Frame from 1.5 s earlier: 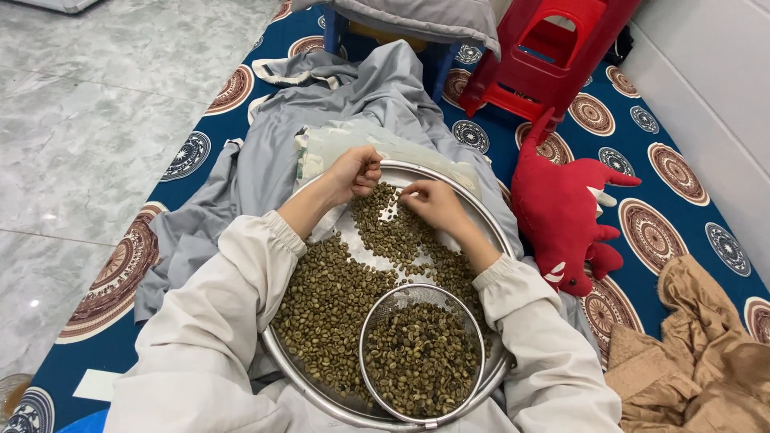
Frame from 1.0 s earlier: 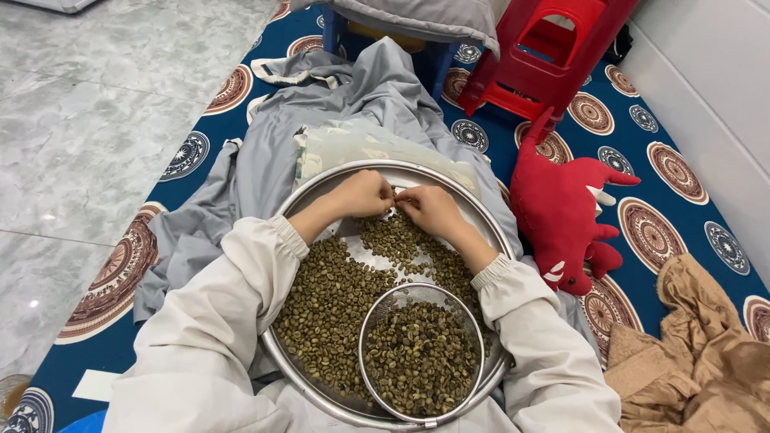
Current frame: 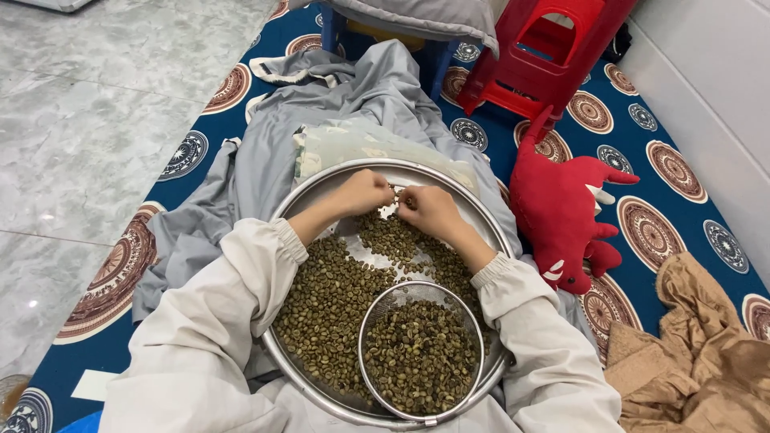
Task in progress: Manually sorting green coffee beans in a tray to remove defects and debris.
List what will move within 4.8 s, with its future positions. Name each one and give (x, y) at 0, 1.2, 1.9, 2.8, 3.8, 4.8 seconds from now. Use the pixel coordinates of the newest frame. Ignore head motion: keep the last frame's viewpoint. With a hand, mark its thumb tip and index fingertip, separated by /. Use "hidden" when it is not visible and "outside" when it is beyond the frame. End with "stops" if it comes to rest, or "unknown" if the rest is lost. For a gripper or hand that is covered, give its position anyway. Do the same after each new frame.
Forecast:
left hand: (385, 197)/(387, 204) (391, 196)/(390, 201) (381, 185)/(385, 194) (387, 181)/(383, 188) (389, 181)/(381, 183) (371, 204)/(365, 204)
right hand: (403, 204)/(404, 202) (410, 191)/(410, 195) (402, 206)/(399, 202) (399, 202)/(397, 201) (422, 185)/(417, 183) (396, 205)/(390, 198)

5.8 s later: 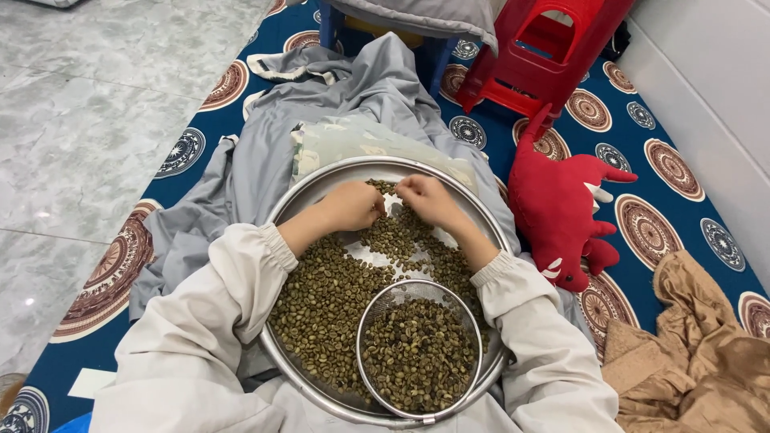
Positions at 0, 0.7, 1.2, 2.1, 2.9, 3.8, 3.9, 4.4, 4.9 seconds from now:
small handful of green coffee beans: hidden hidden (362, 179) hidden hidden hidden hidden (401, 207) hidden
left hand: (374, 211)/(378, 213) (384, 194)/(377, 195) (365, 174)/(369, 172) (376, 178)/(383, 177) (378, 189)/(380, 187) (392, 199)/(389, 198) (390, 196)/(388, 194) (411, 219)/(410, 218) (425, 300)/(444, 309)
right hand: (401, 191)/(398, 190) (407, 193)/(395, 196) (407, 198)/(398, 191) (421, 174)/(419, 175) (400, 195)/(398, 191) (427, 169)/(422, 176) (421, 177)/(424, 194) (481, 258)/(456, 274) (425, 174)/(417, 177)

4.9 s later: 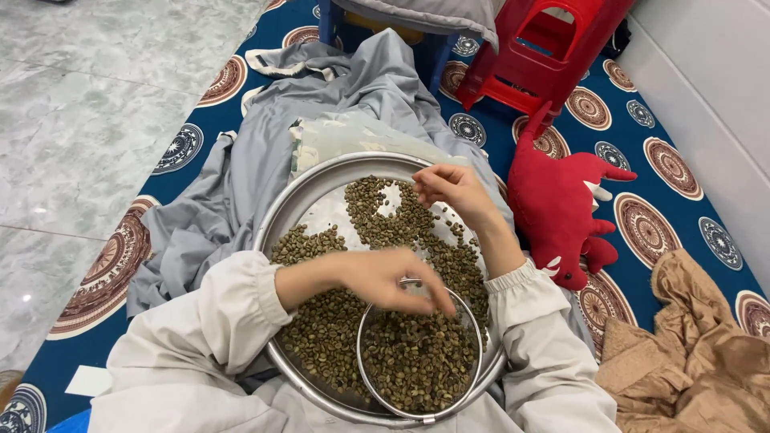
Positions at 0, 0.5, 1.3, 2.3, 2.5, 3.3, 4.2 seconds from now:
left hand: (426, 302)/(446, 310) (351, 193)/(354, 183) (372, 204)/(373, 203) (374, 202)/(375, 198) (377, 198)/(376, 193) (361, 154)/(362, 155) (369, 205)/(373, 203)
right hand: (426, 175)/(417, 177) (392, 189)/(385, 184) (396, 195)/(390, 191) (396, 199)/(398, 197) (398, 198)/(401, 196) (405, 175)/(400, 172) (389, 209)/(386, 207)

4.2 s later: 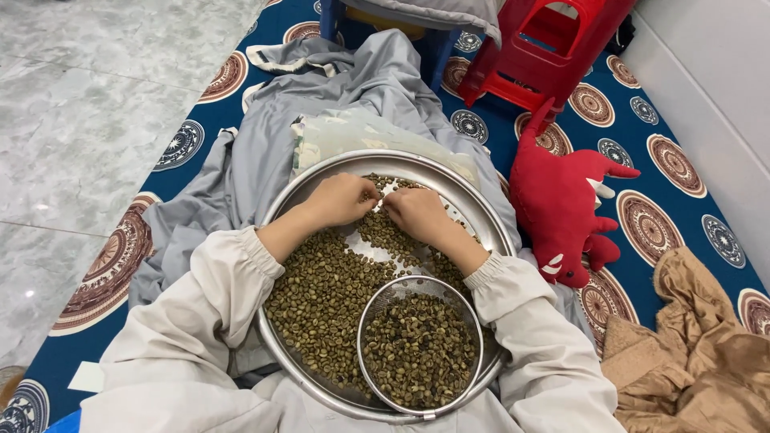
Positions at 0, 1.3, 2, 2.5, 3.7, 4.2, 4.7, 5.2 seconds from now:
left hand: (370, 203)/(373, 200) (363, 171)/(369, 181) (369, 202)/(370, 200) (371, 220)/(374, 219) (345, 197)/(346, 194) (342, 207)/(340, 206) (342, 208)/(343, 208) (346, 210)/(348, 208)
right hand: (390, 207)/(387, 204) (384, 199)/(379, 195) (395, 197)/(390, 191) (388, 197)/(385, 190) (371, 211)/(366, 208) (382, 192)/(376, 191) (381, 207)/(374, 204) (367, 210)/(360, 206)

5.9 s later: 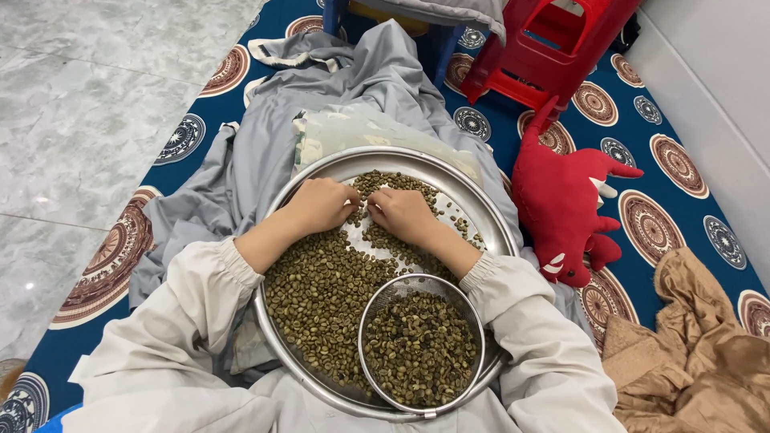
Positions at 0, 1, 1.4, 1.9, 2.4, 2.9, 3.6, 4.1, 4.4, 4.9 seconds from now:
left hand: (350, 208)/(350, 205) (347, 164)/(340, 167) (355, 155)/(342, 177) (349, 185)/(356, 187) (353, 191)/(365, 193) (362, 192)/(369, 191) (368, 186)/(365, 181) (345, 159)/(343, 164) (364, 183)/(362, 186) (355, 187)/(360, 185)
right hand: (372, 208)/(374, 204) (403, 175)/(399, 165) (407, 171)/(394, 169) (390, 190)/(381, 184) (384, 195)/(380, 191) (401, 169)/(395, 171) (388, 175)/(383, 168) (378, 190)/(373, 185) stops

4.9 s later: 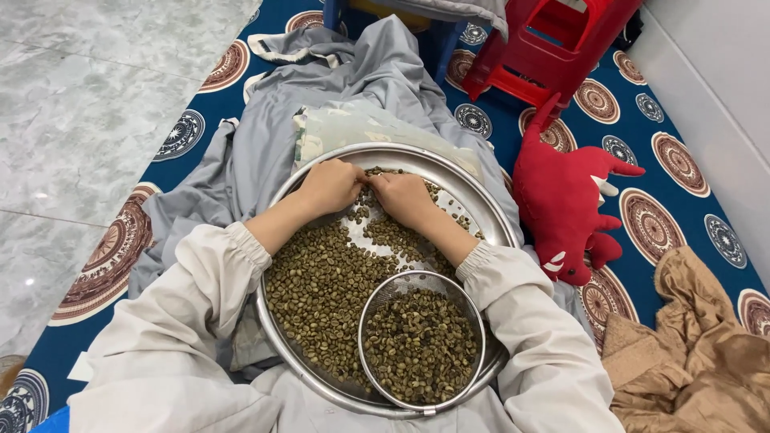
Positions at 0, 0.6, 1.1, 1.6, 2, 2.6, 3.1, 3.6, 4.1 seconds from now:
right hand: (376, 185)/(374, 181) (414, 161)/(407, 159) (385, 187)/(384, 181) (390, 187)/(386, 181) (409, 165)/(402, 168) (381, 184)/(376, 179) (382, 188)/(385, 184) (397, 179)/(384, 180) (382, 185)/(381, 183)

